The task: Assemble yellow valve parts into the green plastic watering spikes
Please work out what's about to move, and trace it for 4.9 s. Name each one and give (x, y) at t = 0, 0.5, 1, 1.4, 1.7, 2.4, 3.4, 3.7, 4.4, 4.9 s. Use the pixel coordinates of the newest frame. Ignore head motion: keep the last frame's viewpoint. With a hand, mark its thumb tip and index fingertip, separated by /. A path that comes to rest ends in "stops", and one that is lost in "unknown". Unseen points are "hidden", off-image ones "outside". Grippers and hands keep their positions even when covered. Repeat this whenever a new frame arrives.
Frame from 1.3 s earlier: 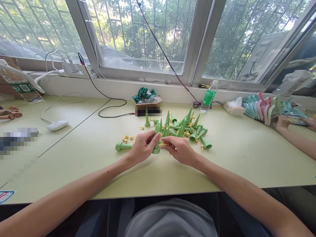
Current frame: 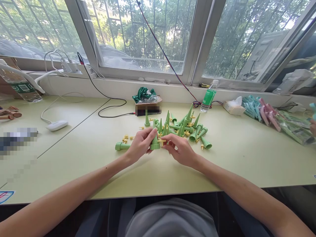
green plastic watering spike: (155, 140) (158, 144) (156, 142) (157, 143) (158, 144) (155, 139) (160, 144) stops
left hand: (158, 129)/(154, 141) (162, 139)/(150, 147) (159, 132)/(154, 142) (161, 135)/(151, 144) (160, 137)/(150, 145) (158, 131)/(151, 141) (163, 141)/(151, 148) (163, 139)/(151, 147) (161, 135)/(152, 144) (161, 139)/(152, 146)
right hand: (163, 145)/(161, 142) (165, 144)/(172, 152) (163, 145)/(161, 139) (164, 145)/(162, 144) (164, 146)/(164, 149) (163, 146)/(160, 141) (165, 144)/(173, 152) (165, 143)/(167, 148) (163, 145)/(164, 147) (164, 145)/(169, 152)

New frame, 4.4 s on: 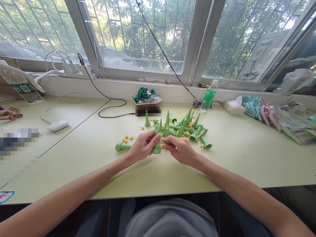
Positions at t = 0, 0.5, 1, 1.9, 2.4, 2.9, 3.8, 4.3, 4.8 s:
green plastic watering spike: (157, 144) (159, 143) (161, 140) (161, 139) (161, 139) (161, 140) (164, 142) (166, 145) (162, 141)
left hand: (161, 135)/(152, 144) (161, 139)/(152, 146) (164, 143)/(161, 145) (165, 142)/(162, 145) (165, 142)/(166, 144) (166, 144)/(164, 146) (166, 149)/(164, 151) (164, 150)/(168, 150) (167, 145)/(164, 146)
right hand: (163, 145)/(164, 147) (165, 145)/(169, 152) (167, 139)/(172, 147) (167, 139)/(173, 146) (166, 141)/(172, 146) (167, 140)/(174, 147) (168, 137)/(175, 148) (167, 137)/(177, 148) (166, 137)/(171, 146)

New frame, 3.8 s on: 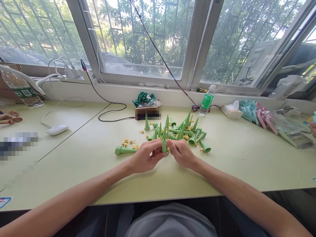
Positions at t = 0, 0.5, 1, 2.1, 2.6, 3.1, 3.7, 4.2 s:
left hand: (166, 152)/(164, 155) (164, 154)/(168, 154) (166, 148)/(164, 150) (163, 151)/(165, 150) (166, 148)/(166, 148) (166, 147)/(168, 150) (167, 151)/(163, 153) (168, 153)/(164, 156)

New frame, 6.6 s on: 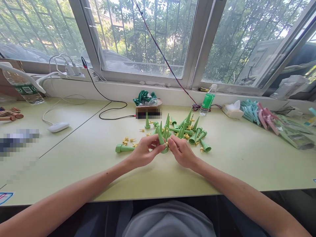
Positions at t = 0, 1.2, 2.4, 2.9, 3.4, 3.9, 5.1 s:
green plastic watering spike: (162, 142) (165, 149) (165, 153) (165, 149) (165, 148) stops
yellow valve body: (166, 144) (169, 148) (169, 155) (168, 151) (169, 150) hidden (166, 154)
left hand: (166, 145)/(166, 147) (163, 151)/(168, 150) (168, 153)/(162, 158) (169, 152)/(167, 154) stops
right hand: (168, 140)/(173, 149) (167, 139)/(178, 152) (167, 149)/(177, 158) (167, 143)/(176, 155) (167, 140)/(176, 155) (165, 145)/(178, 154) (159, 155)/(174, 161)

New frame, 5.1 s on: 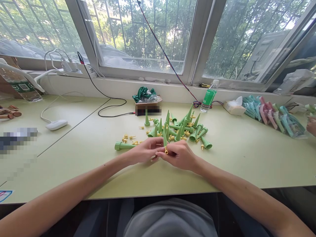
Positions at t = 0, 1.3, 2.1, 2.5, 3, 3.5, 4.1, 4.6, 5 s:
green plastic watering spike: (165, 144) (162, 145) (160, 145) (160, 146) (160, 146) (160, 146) (161, 142) (154, 132) (154, 132)
yellow valve body: (166, 151) (166, 147) hidden hidden hidden hidden hidden (161, 136) (161, 137)
left hand: (169, 148)/(165, 153) (146, 130)/(147, 132) (140, 131)/(144, 133) (142, 128)/(145, 130) (162, 145)/(168, 141) (161, 140)/(159, 134) (163, 144)/(155, 149) (157, 131)/(151, 139) (157, 132)/(152, 139)
right hand: (159, 153)/(174, 159) (166, 138)/(177, 148) (161, 145)/(170, 151) (163, 142)/(170, 148) (167, 143)/(166, 147) (172, 136)/(171, 139) (173, 134)/(172, 134) (170, 138)/(169, 140) (171, 137)/(170, 139)

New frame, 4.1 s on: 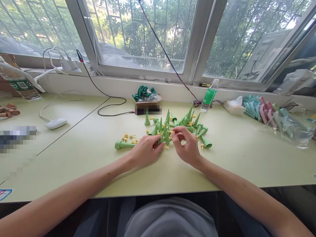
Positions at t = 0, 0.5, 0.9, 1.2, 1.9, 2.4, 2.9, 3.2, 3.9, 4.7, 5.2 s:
green plastic watering spike: (161, 141) (153, 131) (153, 131) (154, 132) (155, 132) (155, 132) (155, 132) (156, 133) stops
small yellow valve pin: (172, 133) (168, 136) (168, 136) (167, 136) (168, 138) (168, 138) stops
left hand: (163, 143)/(155, 149) (157, 131)/(151, 138) (157, 131)/(152, 138) (158, 132)/(152, 140) (159, 134)/(153, 140) (158, 133)/(151, 141) (159, 134)/(152, 142) (160, 135)/(152, 143) stops
right hand: (173, 134)/(172, 134) (170, 137)/(169, 139) (171, 137)/(169, 138) (169, 137)/(167, 138) (165, 140)/(163, 139) (166, 140)/(163, 140) (165, 139)/(164, 140) (164, 139)/(167, 144) (164, 140)/(164, 140) (166, 137)/(169, 146) (165, 139)/(167, 145)

